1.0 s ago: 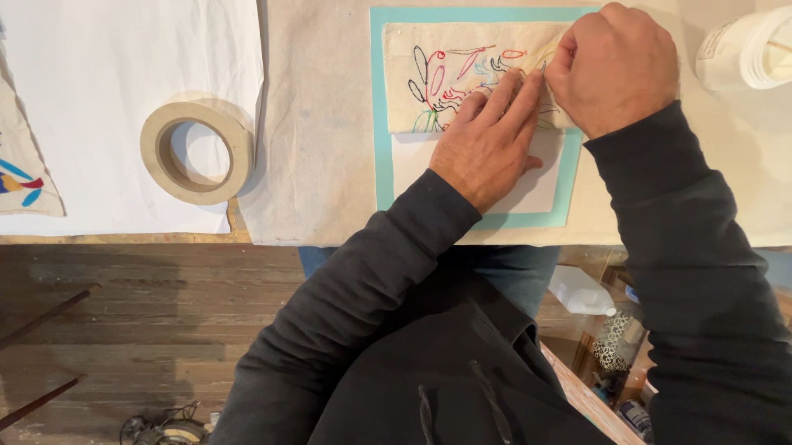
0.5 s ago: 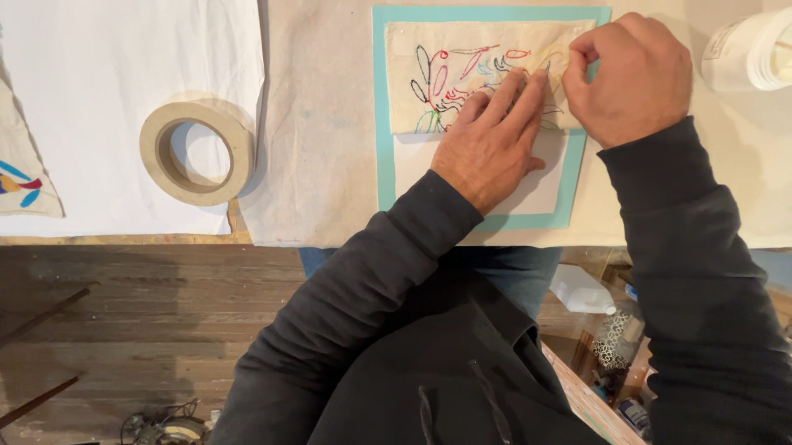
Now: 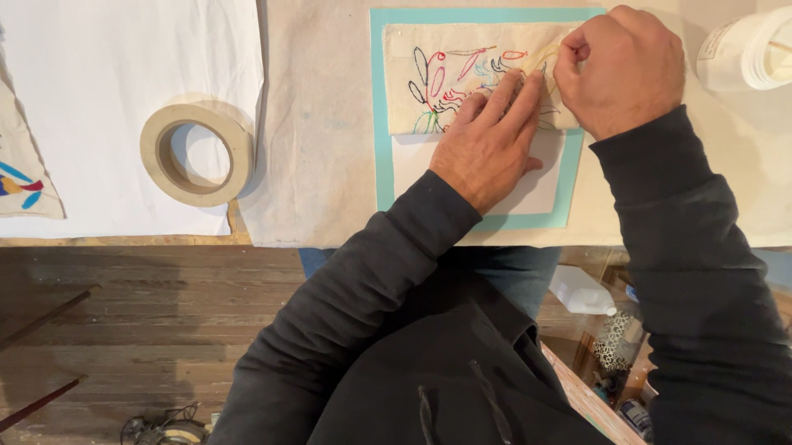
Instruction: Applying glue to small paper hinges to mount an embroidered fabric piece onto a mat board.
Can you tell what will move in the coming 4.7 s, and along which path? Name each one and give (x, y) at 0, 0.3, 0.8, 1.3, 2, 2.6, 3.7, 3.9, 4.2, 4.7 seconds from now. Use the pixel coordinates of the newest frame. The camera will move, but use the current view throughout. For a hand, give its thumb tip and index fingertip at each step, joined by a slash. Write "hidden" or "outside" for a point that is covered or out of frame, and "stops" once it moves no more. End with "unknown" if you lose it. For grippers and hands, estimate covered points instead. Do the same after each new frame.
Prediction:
right hand: (582, 48)/(586, 57) (578, 51)/(582, 58) (581, 58)/(582, 61) (582, 59)/(586, 60) (602, 58)/(599, 59) (584, 57)/(584, 57) (584, 58)/(585, 59) (583, 54)/(589, 54) (592, 52)/(592, 51) (610, 48)/(613, 49)

